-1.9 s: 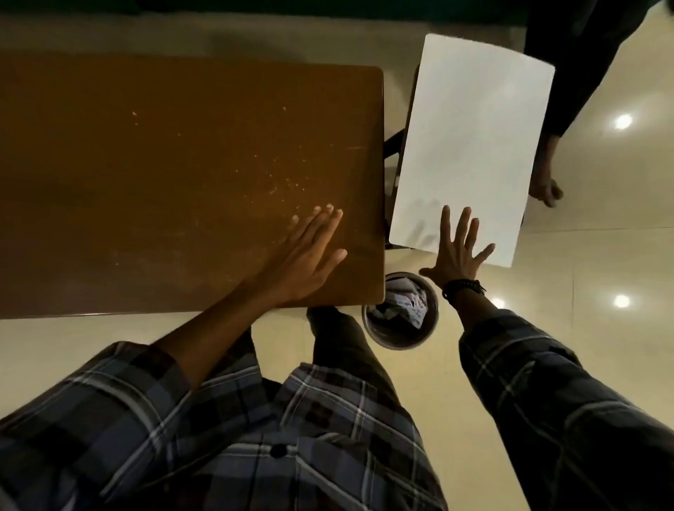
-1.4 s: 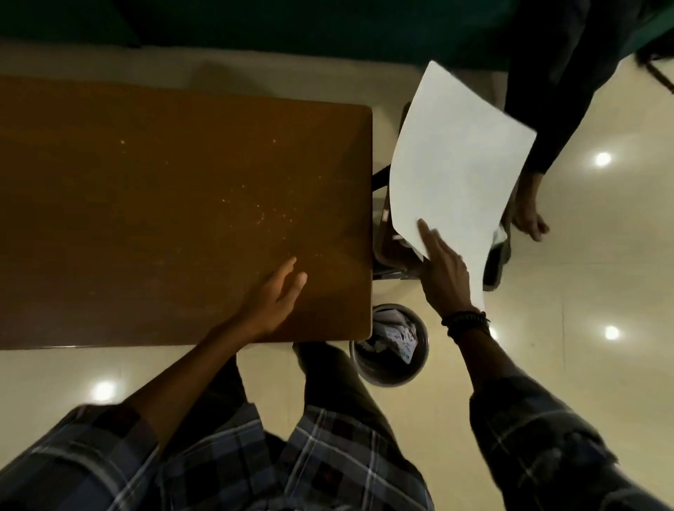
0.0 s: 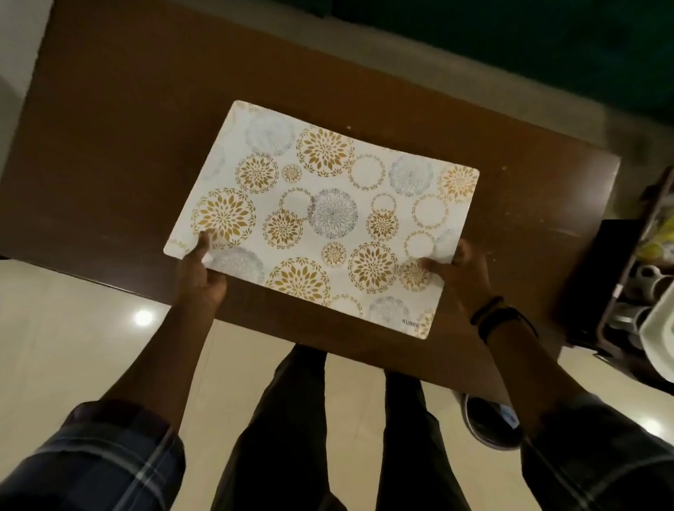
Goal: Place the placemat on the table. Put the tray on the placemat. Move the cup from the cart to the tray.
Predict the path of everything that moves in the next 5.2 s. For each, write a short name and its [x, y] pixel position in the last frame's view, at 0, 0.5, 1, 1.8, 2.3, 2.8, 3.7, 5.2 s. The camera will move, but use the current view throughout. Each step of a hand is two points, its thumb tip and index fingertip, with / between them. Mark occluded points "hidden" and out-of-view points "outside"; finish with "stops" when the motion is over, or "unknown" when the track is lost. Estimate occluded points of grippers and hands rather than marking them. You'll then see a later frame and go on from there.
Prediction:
white floral placemat: [326, 219] [320, 212] stops
oblong leaf-patterned serving tray: [661, 332] [661, 332] [661, 332] outside [626, 294] [501, 288] [332, 232] [319, 208]
left hand: [215, 237]/[215, 229] [214, 252]/[207, 249] [366, 270]/[352, 237] [563, 334]/[565, 307] [543, 290]/[528, 267] [381, 191]/[393, 203] [245, 185]/[245, 179] [587, 311]/[619, 272]
right hand: [421, 263]/[432, 242] [408, 253]/[429, 237] [512, 281]/[558, 273] outside unknown

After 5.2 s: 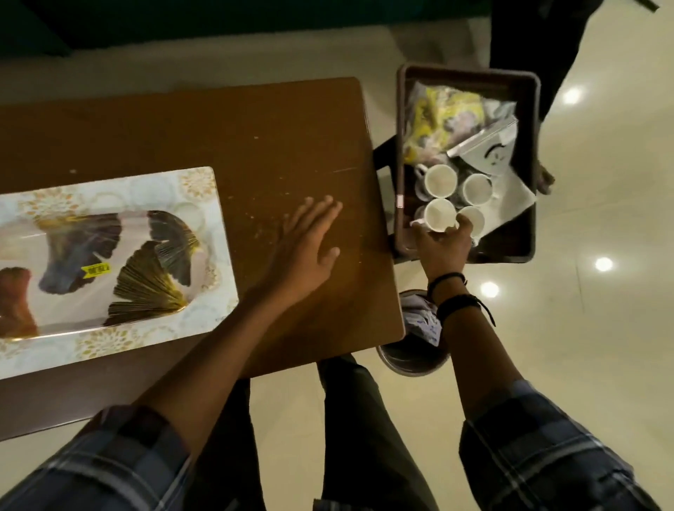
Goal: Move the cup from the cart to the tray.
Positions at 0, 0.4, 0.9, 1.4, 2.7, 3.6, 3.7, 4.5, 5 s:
small white cup: [438, 215] [437, 214] [445, 221] [307, 249] [114, 298] stops
small white cup: [438, 181] [438, 181] [435, 179] [232, 231] [59, 309] stops
small white cup: [471, 221] [471, 221] [471, 221] [471, 221] [471, 221] [471, 221] [471, 221] [466, 231] [331, 245]
small white cup: [475, 190] [475, 190] [475, 190] [475, 190] [475, 190] [475, 190] [475, 190] [462, 186] [256, 219]
left hand: [343, 243]/[345, 196] [422, 199]/[461, 167] [433, 190]/[446, 158] [236, 254]/[205, 205] [67, 338]/[25, 281] [356, 231]/[367, 185] [391, 224]/[411, 181] [465, 201]/[477, 162] [271, 231]/[229, 186]
right hand: [412, 226]/[452, 216] [420, 216]/[452, 199] [426, 222]/[457, 211] [270, 260]/[308, 235] [88, 318]/[117, 257] [413, 228]/[462, 219] [437, 228]/[484, 224] [455, 233]/[485, 229] [294, 264]/[329, 233]

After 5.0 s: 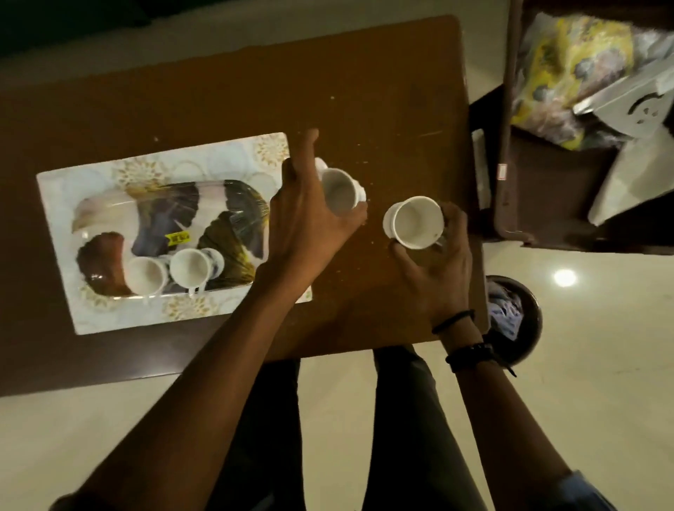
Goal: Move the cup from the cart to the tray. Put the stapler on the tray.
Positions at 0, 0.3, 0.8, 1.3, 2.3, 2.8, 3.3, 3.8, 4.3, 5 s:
small white cup: [416, 222] [261, 223] [195, 227] [193, 229] [188, 231] stops
small white cup: [337, 191] [179, 229] [144, 230] [150, 233] hidden hidden hidden [127, 237] stops
metal smiley-face napkin holder: [634, 102] [634, 102] [634, 102] [634, 102] [634, 102] [637, 96] [647, 102] [418, 187] [203, 179] [144, 202]
left hand: [357, 204]/[313, 152] [189, 227]/[154, 211] [146, 235]/[111, 217] [154, 252]/[117, 210] [455, 227]/[448, 170] [485, 215]/[480, 174] [453, 231]/[447, 192] [359, 203]/[348, 193] [170, 215]/[161, 203] [131, 237]/[101, 223]
right hand: [378, 243]/[421, 208] [238, 251]/[254, 211] [193, 245]/[177, 205] [200, 248]/[175, 200] [608, 201]/[660, 216] [620, 109]/[601, 124] [637, 112]/[632, 112] [420, 223]/[439, 190] [222, 196]/[221, 165] [163, 211]/[154, 182]

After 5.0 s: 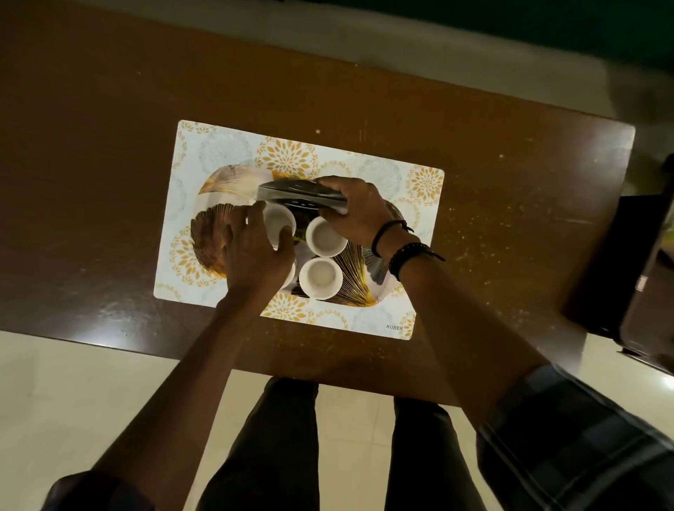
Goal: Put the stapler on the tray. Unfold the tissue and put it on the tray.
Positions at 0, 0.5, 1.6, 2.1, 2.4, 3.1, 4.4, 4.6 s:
metal smiley-face napkin holder: [302, 195] [320, 198] [320, 198] hidden hidden hidden hidden hidden
bunch of folded white tissues: outside outside outside [423, 395] [316, 429] [309, 275] [412, 407] [409, 388]
left hand: [287, 227]/[258, 202] [439, 255]/[417, 209] [639, 359]/[603, 329] [416, 438]/[526, 478] [9, 490]/[200, 330] unknown
right hand: [323, 212]/[321, 179] [551, 245]/[583, 235] outside outside/[480, 476] unknown

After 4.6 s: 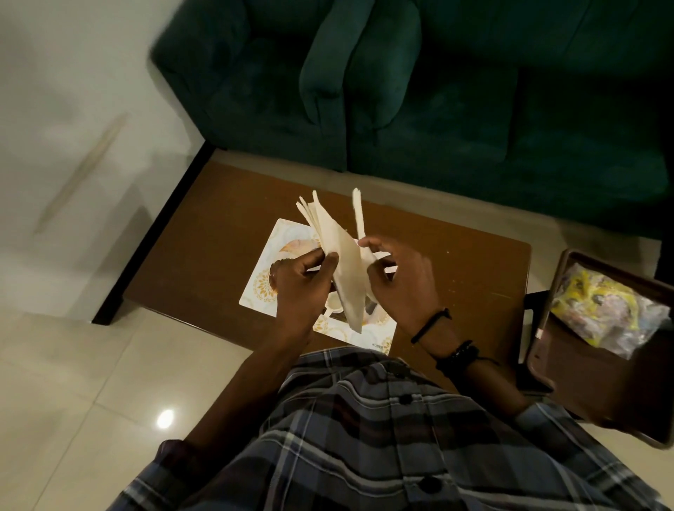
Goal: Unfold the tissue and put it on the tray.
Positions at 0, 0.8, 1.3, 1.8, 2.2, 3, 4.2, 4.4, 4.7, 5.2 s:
bunch of folded white tissues: [343, 253] [350, 252] [349, 251] [350, 255] [347, 253] [345, 251] [328, 240] [329, 240] [326, 257] [331, 279]
left hand: [334, 255]/[333, 245] [344, 255]/[352, 250] [334, 256]/[336, 251] [341, 258]/[344, 251] [335, 258]/[339, 252] [332, 254]/[333, 251] [291, 240]/[292, 231] [283, 249]/[281, 236] [289, 279]/[293, 253] [299, 258]/[302, 253]
right hand: [373, 260]/[365, 240] [351, 263]/[358, 238] [374, 259]/[363, 253] [354, 272]/[347, 243] [343, 272]/[349, 243] [351, 270]/[346, 253] [334, 269]/[332, 262] [337, 275]/[341, 257] [332, 272]/[333, 256] [351, 269]/[341, 256]

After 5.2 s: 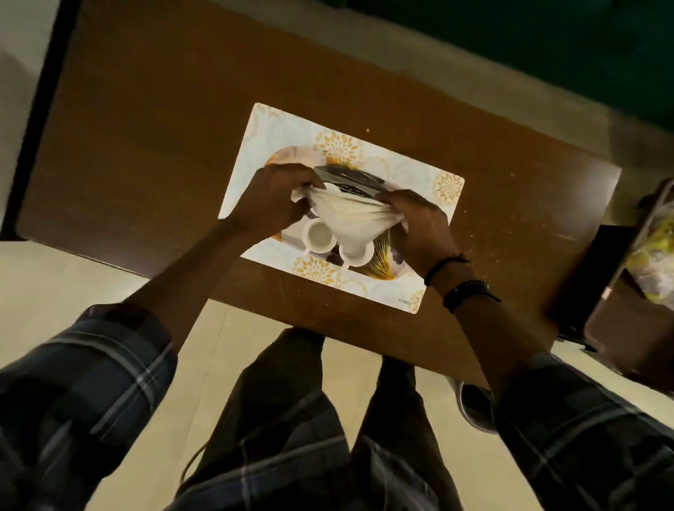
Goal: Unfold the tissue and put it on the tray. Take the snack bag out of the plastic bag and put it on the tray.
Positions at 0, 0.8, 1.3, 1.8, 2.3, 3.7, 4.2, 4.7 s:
bunch of folded white tissues: [351, 216] [362, 160] [356, 171] [356, 186] [341, 175] stops
clear zip bag with yellow snack packets: [654, 258] [654, 258] [654, 258] [654, 258] [654, 258] outside [515, 268] [525, 243]
left hand: [312, 198]/[316, 187] [351, 173]/[334, 159] [344, 175]/[331, 166] [342, 181]/[342, 172] [430, 231]/[438, 200] [593, 321]/[583, 299] [619, 266]/[559, 239] [553, 319]/[549, 297]
right hand: [400, 220]/[383, 195] [371, 183]/[383, 176] [376, 191]/[383, 182] [377, 195]/[377, 185] [461, 239]/[485, 220] outside [550, 338]/[543, 322] [596, 253]/[578, 263]

